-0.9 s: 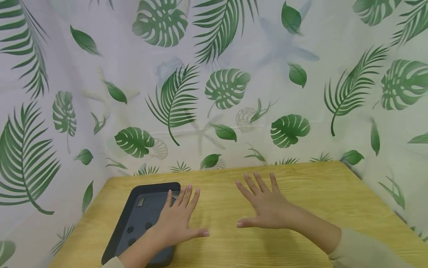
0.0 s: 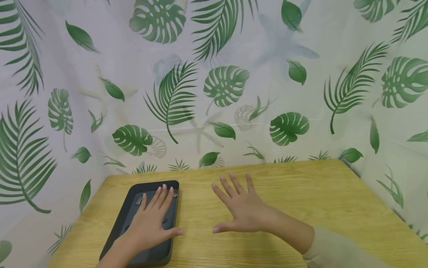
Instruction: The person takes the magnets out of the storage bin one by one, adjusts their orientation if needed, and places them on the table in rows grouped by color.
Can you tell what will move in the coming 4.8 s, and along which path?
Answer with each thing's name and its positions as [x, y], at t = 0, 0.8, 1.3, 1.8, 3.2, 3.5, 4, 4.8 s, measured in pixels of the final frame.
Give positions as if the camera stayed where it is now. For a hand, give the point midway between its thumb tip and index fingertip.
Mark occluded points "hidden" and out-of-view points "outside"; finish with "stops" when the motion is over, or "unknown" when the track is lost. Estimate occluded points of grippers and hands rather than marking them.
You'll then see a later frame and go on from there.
left hand: [188, 202] [162, 205] [144, 213] [138, 218] [135, 226] [131, 227] [132, 228] [134, 224]

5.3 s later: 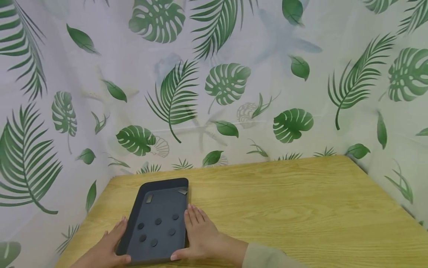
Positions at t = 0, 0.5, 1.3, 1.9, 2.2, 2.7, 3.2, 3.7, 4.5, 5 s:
dark gray storage bin: [156, 219] [161, 218] [168, 216] [175, 214] [178, 214] [185, 213] [196, 212] [207, 212] [220, 210] [227, 210]
left hand: [145, 225] [149, 226] [156, 224] [163, 221] [167, 221] [173, 219] unknown

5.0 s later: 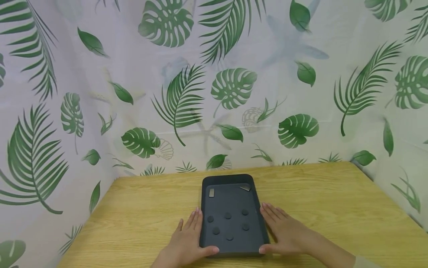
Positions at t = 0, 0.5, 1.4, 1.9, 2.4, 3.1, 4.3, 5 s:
dark gray storage bin: [231, 214] [239, 214] [246, 218] stops
round black magnet: [229, 237] [229, 237] [229, 237] [229, 237] [229, 237] [229, 237] [229, 237] [245, 234]
right hand: [263, 219] [271, 220] [279, 221] [276, 221] [258, 218] [246, 222] [247, 234] [249, 236]

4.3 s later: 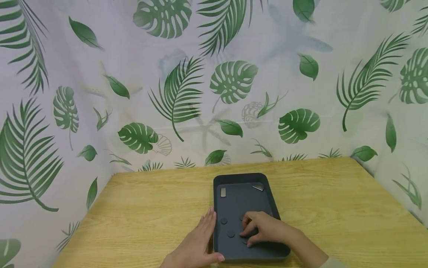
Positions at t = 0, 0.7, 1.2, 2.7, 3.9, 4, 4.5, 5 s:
round black magnet: [245, 240] [246, 240] [247, 240] [275, 201] [287, 199] [286, 198] stops
right hand: [246, 231] [248, 232] [250, 231] [275, 197] [286, 196] [285, 195] [283, 190] [282, 185]

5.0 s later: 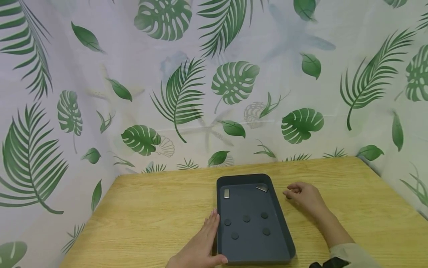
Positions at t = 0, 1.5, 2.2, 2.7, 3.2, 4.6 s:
right hand: [286, 186] [252, 194] [238, 211] [237, 220] [237, 228] [240, 235]

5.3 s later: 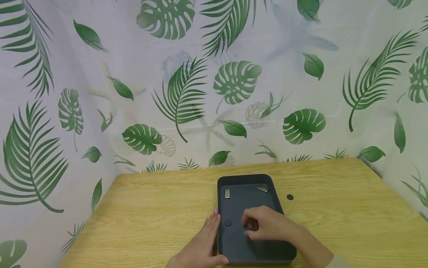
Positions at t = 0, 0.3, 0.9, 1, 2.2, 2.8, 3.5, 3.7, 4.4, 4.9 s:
round black magnet: [245, 229] [256, 214] [286, 191] [289, 189] [304, 194] [303, 195] [302, 196] [302, 196] [302, 196] hidden
right hand: [248, 222] [259, 210] [286, 187] [288, 186] [302, 190] [301, 191] [299, 186] [298, 184] [293, 180] [286, 184]

